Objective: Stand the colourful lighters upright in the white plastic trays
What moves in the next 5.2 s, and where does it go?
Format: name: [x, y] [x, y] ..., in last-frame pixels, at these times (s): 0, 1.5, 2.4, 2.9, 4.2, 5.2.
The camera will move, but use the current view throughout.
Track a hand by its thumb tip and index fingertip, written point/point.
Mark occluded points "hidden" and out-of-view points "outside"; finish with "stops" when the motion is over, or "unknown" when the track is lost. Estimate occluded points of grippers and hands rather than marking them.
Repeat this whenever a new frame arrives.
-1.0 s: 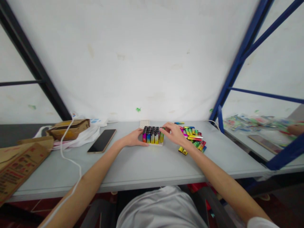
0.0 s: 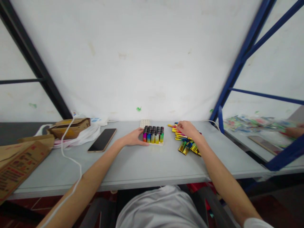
white tray filled with lighters: [153, 141] [153, 140] [153, 140] [153, 140] [153, 141] [162, 126]
pink and gold lighter: [173, 126] [169, 123] [171, 128] hidden [162, 137] [169, 126]
left hand: [148, 145]/[149, 133] [148, 145]/[148, 133] [148, 145]/[149, 133] [148, 145]/[149, 133] [149, 145]/[149, 133] [158, 132]/[153, 123]
right hand: [177, 126]/[177, 127] [170, 123]/[168, 124] [164, 125]/[170, 132] unknown

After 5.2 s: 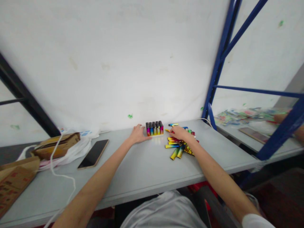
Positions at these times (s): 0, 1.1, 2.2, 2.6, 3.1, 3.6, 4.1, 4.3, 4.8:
white plastic slotted tray: [144, 130] [154, 141] [154, 141] [154, 141] [153, 140] [154, 142] stops
red and gold lighter: [169, 130] hidden [160, 131] [162, 132] [157, 135] [150, 135] stops
left hand: [152, 137]/[147, 129] [149, 148]/[148, 140] [149, 149]/[146, 139] [150, 148]/[147, 138] [149, 147]/[147, 135] [151, 149]/[149, 135] stops

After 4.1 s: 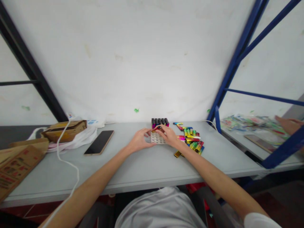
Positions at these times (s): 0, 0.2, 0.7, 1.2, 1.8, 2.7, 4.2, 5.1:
red and gold lighter: hidden hidden hidden hidden [182, 127] [169, 120] [165, 130] [154, 134]
left hand: [156, 144]/[155, 130] [155, 145]/[155, 131] [156, 146]/[155, 132] [153, 143]/[150, 135] [153, 144]/[150, 136] [153, 145]/[151, 137] [155, 145]/[152, 137] [155, 147]/[153, 138]
right hand: [156, 130]/[155, 130] [155, 131]/[155, 131] [155, 132]/[156, 132] [177, 117]/[172, 118] [179, 126]/[181, 125] [171, 118]/[169, 120] [164, 122]/[160, 129] [152, 134]/[153, 134]

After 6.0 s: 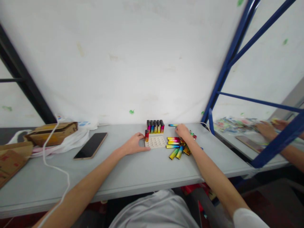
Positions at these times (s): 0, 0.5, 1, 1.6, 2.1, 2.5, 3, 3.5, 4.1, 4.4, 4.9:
blue and gold lighter: [178, 129] [169, 125] [167, 127] [163, 131] [153, 138] [148, 140] [147, 139] stops
light blue and gold lighter: [173, 125] [173, 125] [173, 125] [173, 125] [173, 125] [173, 125] [173, 125] [173, 125] [173, 126] [168, 124] [162, 130]
right hand: [176, 129]/[177, 129] [167, 122]/[166, 121] unknown

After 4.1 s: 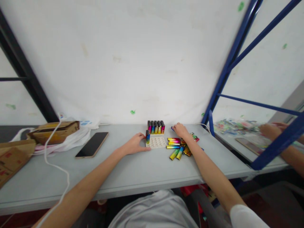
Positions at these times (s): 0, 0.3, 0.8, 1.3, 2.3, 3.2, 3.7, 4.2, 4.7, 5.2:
light blue and gold lighter: [173, 127] [169, 125] [163, 131] [160, 131] [149, 139] stops
red and gold lighter: hidden hidden hidden hidden hidden hidden hidden [171, 131] [166, 127] [164, 132]
right hand: [173, 127]/[173, 129] [169, 119]/[167, 123] [161, 124]/[164, 134] [160, 124]/[157, 134] [148, 140]/[151, 141] [179, 148]/[178, 138] [175, 137]/[172, 131] [170, 133]/[169, 134] [166, 119]/[164, 124] [163, 122]/[163, 134]

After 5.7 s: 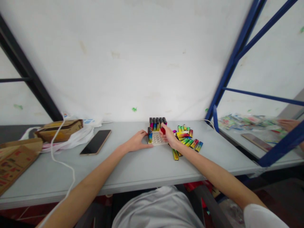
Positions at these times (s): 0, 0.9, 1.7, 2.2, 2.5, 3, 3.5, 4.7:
red and gold lighter: [163, 131] [151, 138] stops
magenta and gold lighter: [172, 132] [172, 132] [172, 132] [172, 125] [172, 125] [168, 128] [165, 129] [156, 133]
right hand: [161, 122]/[162, 133] [152, 138]/[150, 138] [172, 129]/[171, 128] [170, 126]/[171, 126] [168, 120]/[170, 126] [165, 120]/[167, 131] [163, 122]/[162, 131] [159, 133]/[161, 134]

